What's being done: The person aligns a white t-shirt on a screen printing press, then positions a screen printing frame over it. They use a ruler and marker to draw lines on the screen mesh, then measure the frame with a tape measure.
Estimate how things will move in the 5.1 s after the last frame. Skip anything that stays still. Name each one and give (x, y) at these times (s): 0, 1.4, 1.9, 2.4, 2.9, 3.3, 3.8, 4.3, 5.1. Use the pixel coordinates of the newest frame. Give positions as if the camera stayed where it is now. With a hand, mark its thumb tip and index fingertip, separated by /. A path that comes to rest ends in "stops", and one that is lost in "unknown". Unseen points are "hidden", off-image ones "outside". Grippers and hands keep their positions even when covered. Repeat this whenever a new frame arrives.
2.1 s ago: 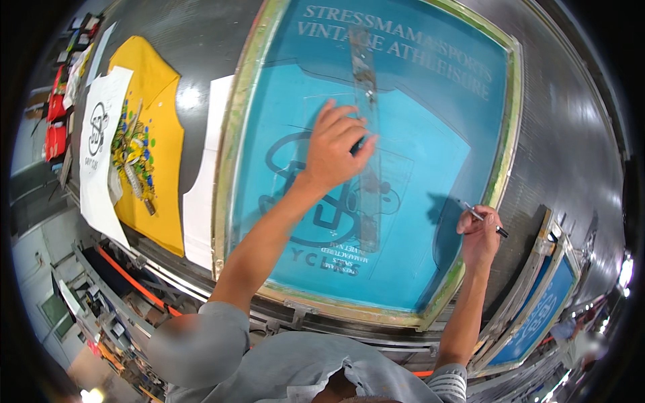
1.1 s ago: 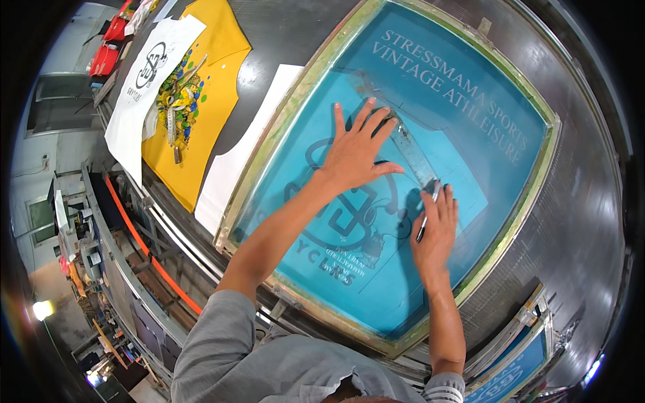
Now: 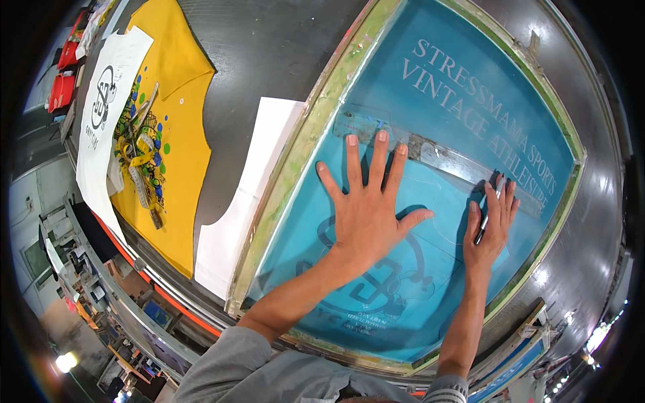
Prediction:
clear plastic ruler: (451, 163) (444, 159) (439, 159) (440, 160) (438, 160) (436, 160) (425, 188) (406, 236) (397, 202)
black and silver marker: (489, 212) (464, 116) (401, 98) (402, 99) (435, 111) (439, 110) (539, 207) (460, 219) (469, 252)
right hand: (476, 202)/(487, 184) (453, 109)/(451, 111) (379, 95)/(391, 101) (380, 99)/(392, 104) (413, 109)/(426, 114) (419, 109)/(428, 114) (537, 196)/(529, 178) (442, 225)/(459, 204) (468, 240)/(466, 226)

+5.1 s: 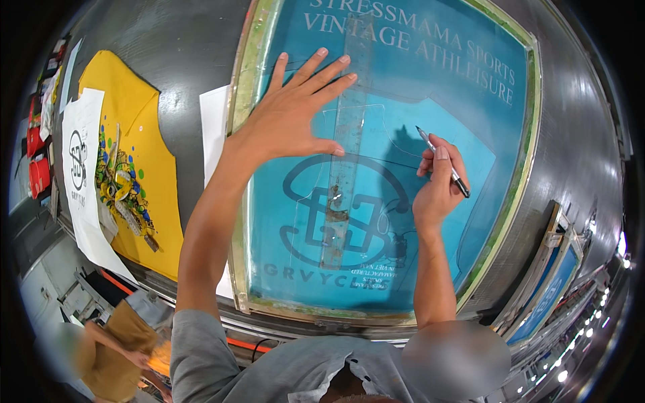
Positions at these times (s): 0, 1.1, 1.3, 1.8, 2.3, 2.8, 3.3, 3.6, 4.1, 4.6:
clear plastic ruler: (349, 139) (354, 130) (355, 128) (359, 128) stops
black and silver marker: (443, 161) (447, 158) (453, 187) (439, 187) (406, 140) (417, 144) (414, 152) (404, 126) (401, 124) (405, 128)
right hand: (437, 149)/(429, 136) (446, 153)/(444, 139) (452, 184)/(453, 169) (432, 180)/(437, 170) (391, 127)/(402, 124) (403, 131)/(413, 133) (402, 139)/(410, 140) (392, 111)/(398, 118) (387, 109)/(393, 117) (396, 112)/(399, 117)

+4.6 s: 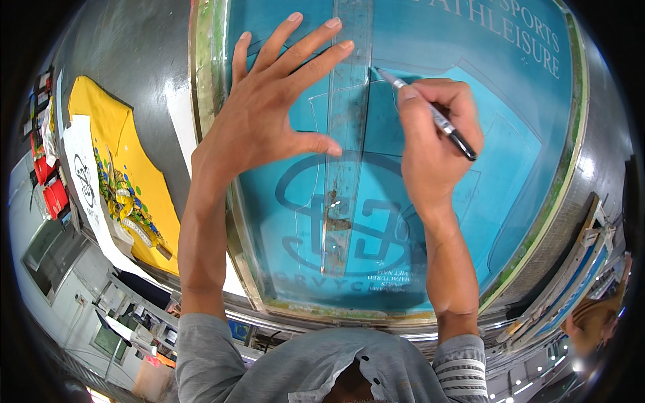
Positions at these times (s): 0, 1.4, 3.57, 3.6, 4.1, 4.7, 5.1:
clear plastic ruler: (348, 128) (362, 237) (320, 296) stops
black and silver marker: (427, 112) (541, 240) (557, 57) (523, 29) outside (332, 6) (331, 6)
left hand: (331, 161)/(348, 51) (337, 296)/(328, 280) (379, 202)/(338, 121) (378, 200)/(338, 120) (379, 200)/(336, 123) stops
right hand: (412, 89)/(418, 96) (541, 226)/(549, 217) (543, 42)/(533, 37) (516, 22)/(506, 19) (299, 3)/(315, 6) (307, 11)/(323, 19) (305, 10)/(323, 20)

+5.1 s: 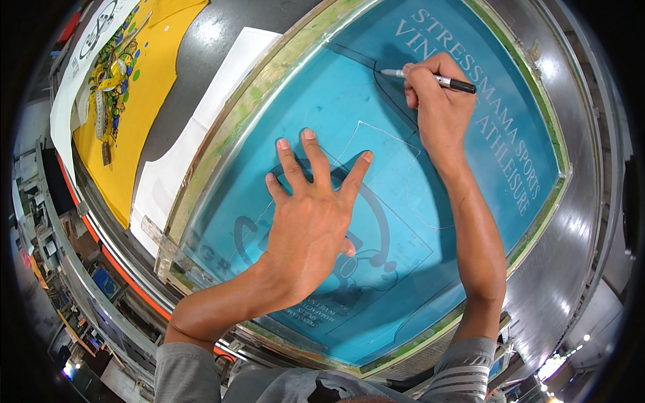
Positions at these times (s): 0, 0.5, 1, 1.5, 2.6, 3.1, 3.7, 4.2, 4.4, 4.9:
black and silver marker: (427, 79) (427, 81) (429, 81) (437, 79) (426, 69) (424, 69) (427, 73) (438, 83) (443, 89) (455, 105)
left hand: (345, 236)/(359, 155) (343, 235)/(360, 154) (341, 236)/(359, 155) (341, 236)/(361, 155) (339, 238)/(364, 155) (340, 239)/(364, 155) (338, 247)/(362, 157) stops
right hand: (412, 67)/(413, 82) (409, 73)/(413, 86) (410, 77)/(416, 87) (416, 74)/(422, 82) (411, 63)/(423, 73) (411, 64)/(425, 73) (413, 68)/(431, 78) (423, 80)/(436, 89) (426, 86)/(440, 93) (439, 103)/(451, 110)

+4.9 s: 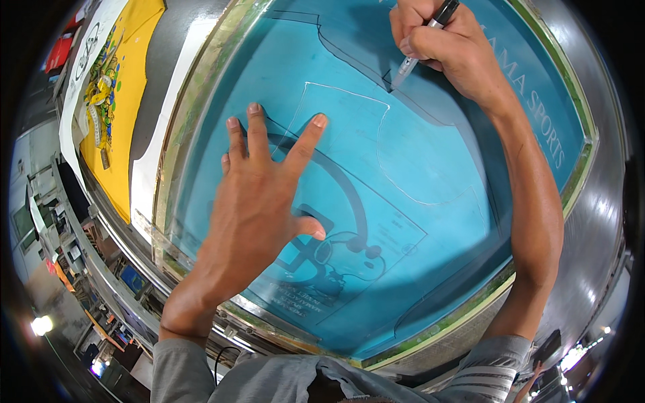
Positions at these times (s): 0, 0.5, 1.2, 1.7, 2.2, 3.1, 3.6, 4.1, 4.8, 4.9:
black and silver marker: (424, 43) (442, 60) (462, 79) (538, 158) (469, 181) (467, 181) (461, 183) (450, 180) (290, 361) (318, 373)
left hand: (309, 228)/(321, 121) (305, 222)/(319, 123) (305, 231)/(319, 120) (314, 220)/(318, 114) (315, 224)/(322, 125) (313, 225)/(320, 124) (314, 226)/(321, 123) (314, 226)/(319, 122) (278, 192)/(263, 117) (240, 218)/(222, 162)
right hand: (403, 44)/(422, 50) (423, 61)/(442, 68) (442, 79)/(461, 87) (537, 142)/(532, 143) (472, 166)/(466, 177) (467, 165)/(461, 177) (460, 168)/(456, 179) (448, 163)/(445, 172) (286, 355)/(287, 348) (314, 367)/(315, 360)

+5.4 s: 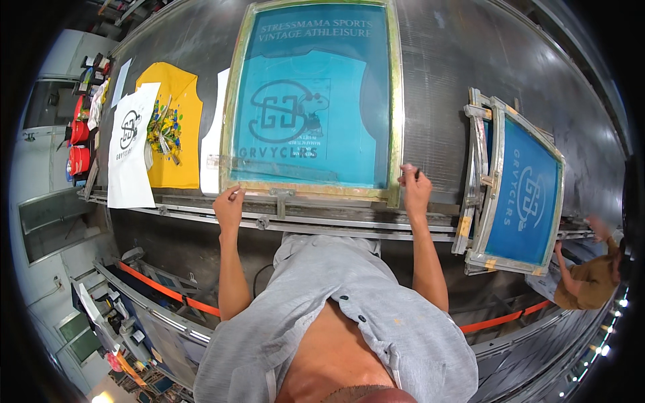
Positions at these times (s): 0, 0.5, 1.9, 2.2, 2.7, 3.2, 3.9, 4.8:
clear plastic ruler: (270, 168) (261, 166) (309, 149) (292, 153) (286, 179) (293, 174) (294, 175) (295, 180)
black and silver marker: (414, 173) (316, 171) (360, 189) (349, 185) (336, 202) (343, 197) stops
left hand: (242, 191)/(238, 187) (229, 183)/(227, 177) (249, 199)/(245, 194) (251, 205)/(248, 199) (248, 205)/(245, 203) (259, 210)/(254, 212) stops
right hand: (406, 167)/(401, 169) (312, 177)/(317, 168) (345, 194)/(358, 190) (333, 191)/(347, 187) (324, 203)/(337, 205) (334, 201)/(344, 201) stops

